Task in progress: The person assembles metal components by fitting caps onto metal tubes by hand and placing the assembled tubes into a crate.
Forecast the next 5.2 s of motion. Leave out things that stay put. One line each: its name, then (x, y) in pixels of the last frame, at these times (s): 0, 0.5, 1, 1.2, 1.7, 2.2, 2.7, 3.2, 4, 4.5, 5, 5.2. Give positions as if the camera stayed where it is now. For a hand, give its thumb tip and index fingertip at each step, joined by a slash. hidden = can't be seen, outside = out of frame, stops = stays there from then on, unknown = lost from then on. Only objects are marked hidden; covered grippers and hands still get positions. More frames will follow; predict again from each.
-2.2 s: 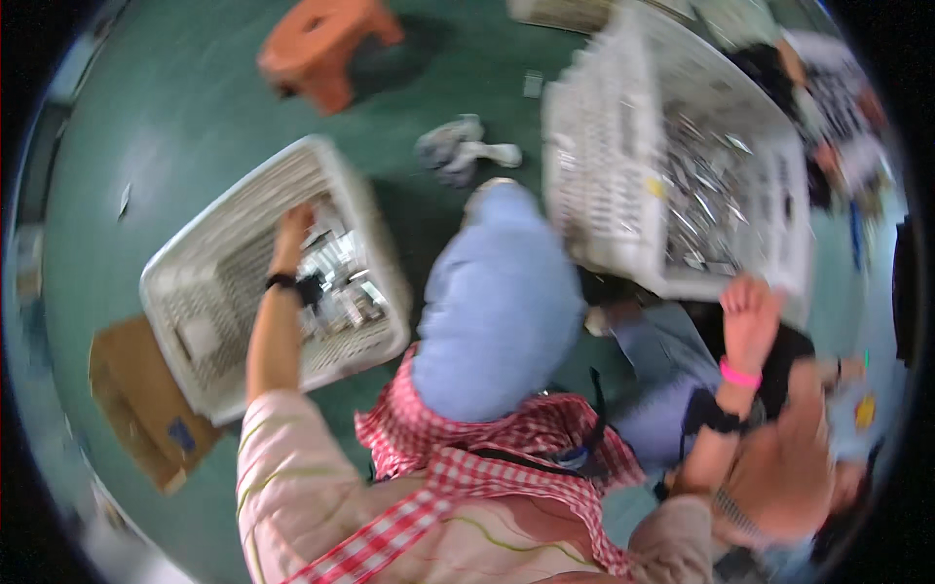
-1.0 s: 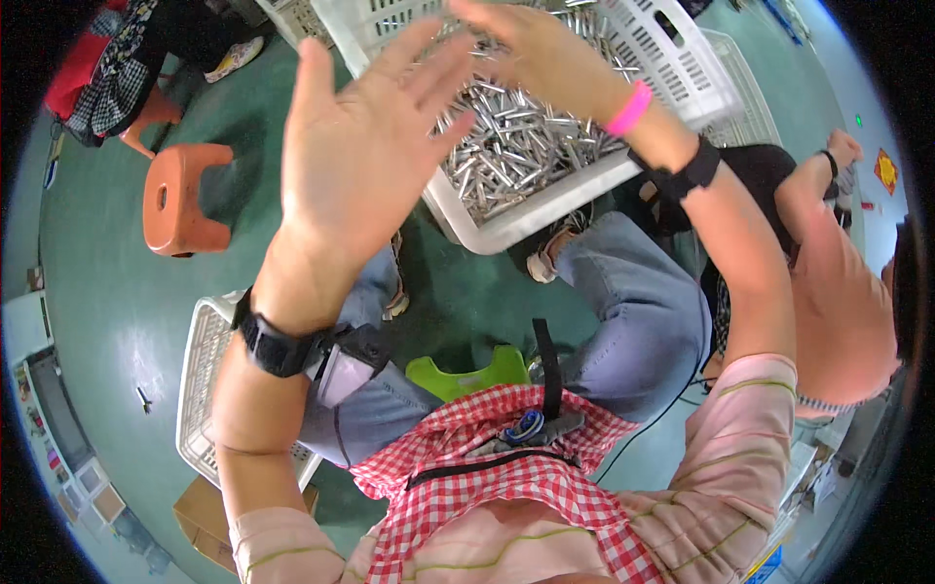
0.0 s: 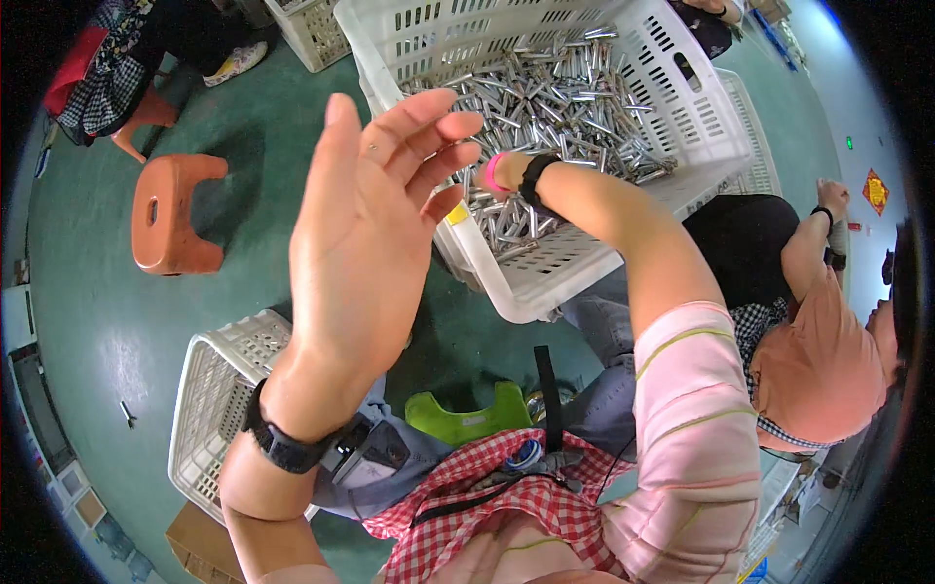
silver metal tube with grey end: hidden (524, 122) (626, 201) (608, 271) (567, 181) (577, 237) (598, 314) (618, 343) (640, 418) (649, 407) (655, 373) (654, 340)
silver metal tube with yellowish end: hidden (574, 111) (692, 248) (656, 288) (718, 268) (707, 246) (639, 316) (648, 361) (697, 437) (713, 436) (728, 397) (726, 340)
silver metal tube with grey end: hidden (539, 171) (556, 312) (548, 362) (590, 323) (606, 266) (599, 327) (621, 366) (644, 444) (649, 435) (640, 419) (646, 385)
left hand: (339, 100)/(448, 98) (431, 79)/(494, 93) (572, 227)/(631, 151) (561, 250)/(607, 222) (588, 222)/(581, 215) (619, 293)/(592, 270) (621, 376)/(607, 341) (640, 393)/(615, 395) (636, 471)/(623, 461) (643, 444)/(631, 462) (665, 385)/(666, 418) (690, 379)/(673, 373)
right hand: (504, 196)/(494, 185) (559, 120)/(566, 120) (699, 225)/(679, 220) (675, 257)/(650, 261) (747, 248)/(722, 252) (743, 258)/(743, 228) (615, 327)/(623, 318) (623, 384)/(613, 387) (678, 460)/(628, 478) (691, 463)/(661, 484) (723, 420)/(695, 441) (708, 349)/(678, 352)

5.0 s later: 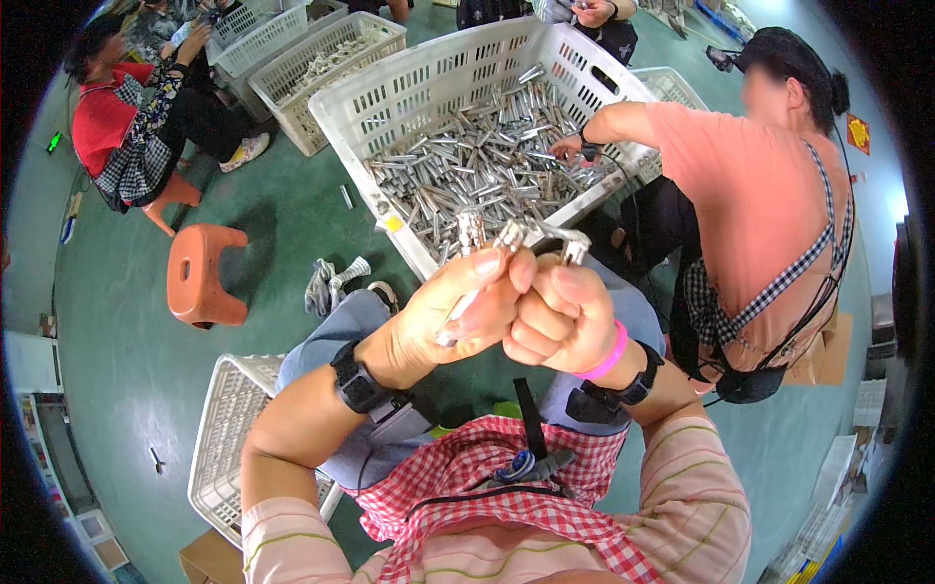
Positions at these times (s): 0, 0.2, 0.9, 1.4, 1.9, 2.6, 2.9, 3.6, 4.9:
silver metal tube with grey end: (470, 237) (480, 227) (477, 223) (474, 213) (474, 211) (471, 172) (473, 174) (464, 182) (464, 208)
silver metal tube with yellowish end: (573, 254) (572, 224) (561, 208) (538, 227) (535, 230) (605, 212) (556, 249) (588, 230) (567, 259)
silver metal tube with grey end: (482, 279) (495, 265) (526, 230) (506, 244) (501, 253) (485, 211) (499, 212) (551, 194) (529, 223)
left hand: (487, 246)/(515, 282) (522, 246)/(529, 260) (514, 233)/(519, 217) (501, 213)/(503, 237) (498, 209)/(521, 260) (470, 159)/(509, 209) (479, 160)/(506, 187) (512, 194)/(513, 186) (488, 232)/(482, 226)
right hand: (571, 270)/(577, 313) (550, 232)/(536, 250) (556, 220)/(554, 191) (541, 235)/(535, 202) (543, 246)/(528, 236) (561, 199)/(567, 217) (508, 237)/(499, 214) (536, 214)/(565, 191) (539, 235)/(542, 210)

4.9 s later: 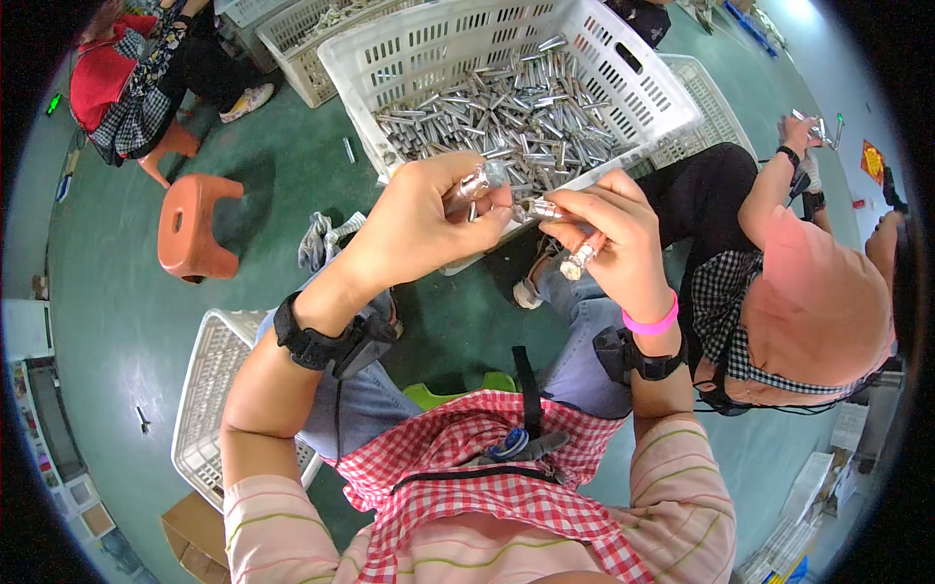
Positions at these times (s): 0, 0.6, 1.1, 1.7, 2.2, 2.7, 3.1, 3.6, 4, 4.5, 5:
silver metal tube with grey end: (475, 185) (482, 182) (465, 176) (477, 221) (486, 218) (471, 235) (490, 192) (508, 250) (513, 261) (507, 286) (476, 257)
silver metal tube with yellowish end: (583, 254) (573, 257) (589, 233) (598, 217) (590, 240) (591, 269) (607, 218) (611, 245) (564, 271) (579, 263) (597, 212)
silver metal tube with grey end: (546, 210) (531, 223) (524, 223) (542, 237) (536, 263) (523, 245) (524, 227) (525, 221) (532, 217) (536, 232) (535, 242)
left hand: (500, 215)/(493, 207) (506, 207)/(497, 198) (513, 203)/(519, 197) (528, 226)/(539, 209) (521, 228)/(516, 205) (519, 257)/(524, 224) (522, 219)/(516, 195) (490, 226)/(509, 201) (491, 244)/(509, 214) (502, 249)/(528, 227) (529, 256)/(527, 220)
right hand: (555, 223)/(563, 197) (535, 241)/(532, 209) (534, 237)/(520, 231) (566, 207)/(530, 257) (572, 216)/(528, 265) (538, 261)/(515, 267) (550, 207)/(531, 213) (544, 225)/(544, 208) (541, 236)/(553, 220) (539, 252)/(559, 231) (555, 227)/(563, 235)

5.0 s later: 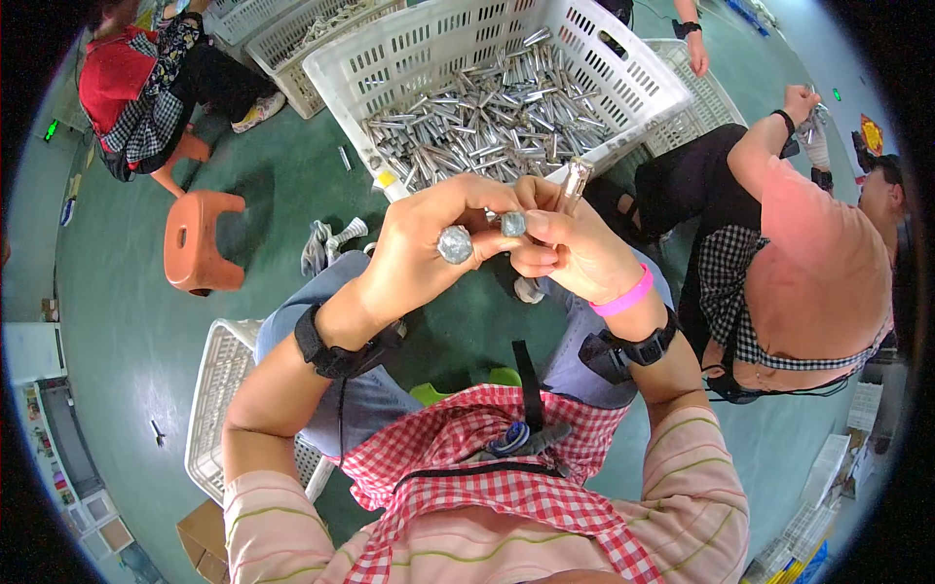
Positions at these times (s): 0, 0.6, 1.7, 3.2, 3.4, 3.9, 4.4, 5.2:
silver metal tube with grey end: (454, 244) (441, 213) (453, 178) (438, 150) (425, 143) (431, 166) (448, 175) (474, 266)
silver metal tube with yellowish end: (571, 190) (564, 197) (550, 213) (562, 184) (572, 177) (570, 182) (572, 191) (582, 198)
silver metal tube with grey end: (511, 225) (502, 218) (493, 254) (528, 234) (535, 228) (532, 234) (528, 241) (524, 221)
left hand: (508, 240)/(502, 205) (507, 234)/(506, 204) (499, 190)/(476, 181) (469, 172)/(467, 176) (465, 152)/(474, 168) (477, 183)/(456, 159) (469, 186)/(463, 174) (453, 215)/(471, 187)
right hand: (529, 208)/(540, 216) (525, 217)/(538, 231) (495, 217)/(488, 211) (526, 186)/(506, 209) (531, 178)/(511, 204) (532, 185)/(513, 207) (521, 202)/(505, 215) (524, 187)/(502, 201)

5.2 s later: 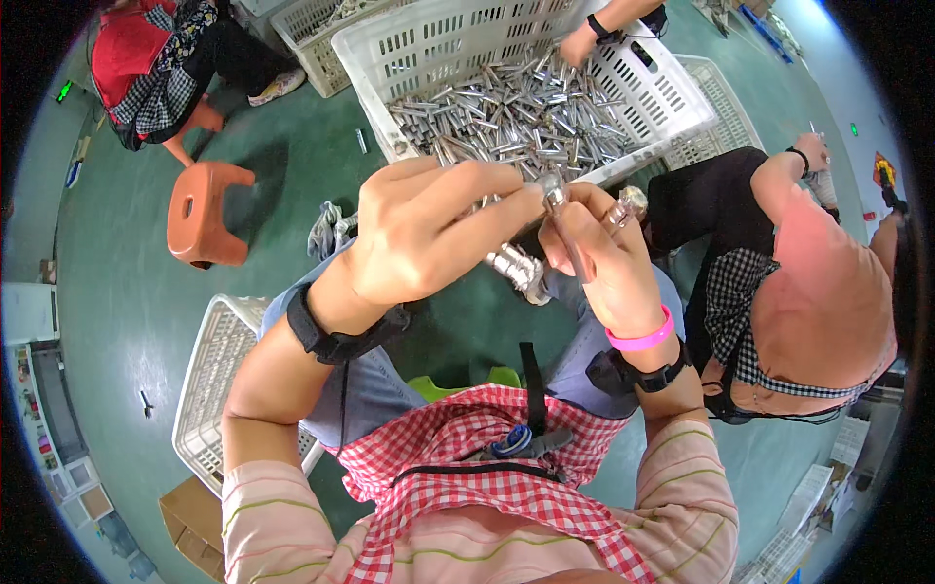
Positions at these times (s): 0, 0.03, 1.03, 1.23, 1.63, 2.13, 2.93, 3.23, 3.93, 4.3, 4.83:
silver metal tube with grey end: (513, 269) (514, 269) (467, 165) (493, 213) (510, 233) (515, 271) (483, 197) (487, 196) (496, 223) (495, 252) (507, 247)
silver metal tube with yellowish end: (622, 213) (623, 214) (615, 234) (606, 240) (596, 248) (631, 235) (597, 250) (613, 252) (649, 293) (639, 302) (600, 296)
silver metal tube with grey end: (565, 229) (567, 230) (554, 212) (551, 208) (548, 205) (559, 213) (540, 204) (540, 211) (546, 229) (545, 234) (540, 238)
left hand: (495, 214)/(520, 190) (495, 214)/(522, 189) (521, 190)/(512, 155) (525, 198)/(527, 174) (502, 194)/(519, 177) (520, 207)/(543, 187) (540, 207)/(550, 194) (538, 200)/(555, 179) (534, 243)/(536, 195) (527, 247)/(540, 207) (519, 246)/(533, 208)
right hand: (569, 195)/(542, 206) (572, 196)/(544, 205) (549, 221)/(532, 214) (543, 226)/(537, 212) (546, 220)/(543, 200) (553, 226)/(531, 201) (534, 230)/(518, 198) (559, 211)/(547, 182) (576, 238)/(571, 222) (571, 254)/(571, 231) (558, 258)/(571, 245)

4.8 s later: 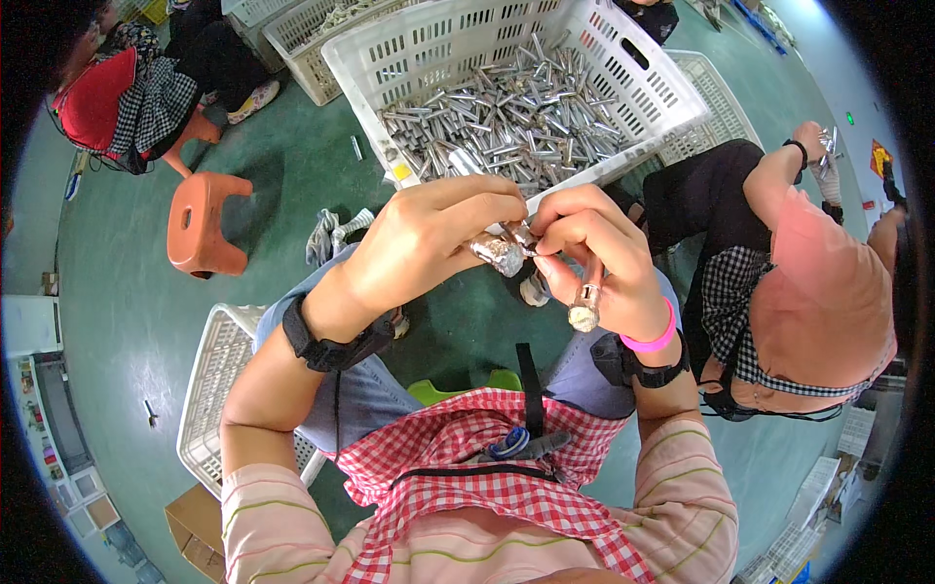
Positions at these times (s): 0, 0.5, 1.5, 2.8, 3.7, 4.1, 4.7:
silver metal tube with grey end: (492, 248) (491, 241) (505, 238) (480, 205) (465, 175) (459, 181) (465, 204)
silver metal tube with yellowish end: (587, 295) (594, 293) (607, 210) (581, 215) (625, 245) (566, 266) (603, 225)
silver metal tube with grey end: (524, 238) (519, 232) (537, 266) (533, 213) (526, 226) (511, 204) (551, 181)
left hand: (505, 247)/(516, 208) (499, 241)/(515, 202) (513, 265)/(518, 208) (531, 227)/(527, 197) (527, 204)/(532, 197) (517, 201)/(493, 188) (496, 199)/(524, 165)
right hand: (544, 258)/(555, 244) (536, 257)/(532, 231) (550, 237)/(552, 244) (574, 192)/(560, 219) (565, 206)/(553, 186) (507, 243)/(505, 181) (565, 197)/(548, 159)

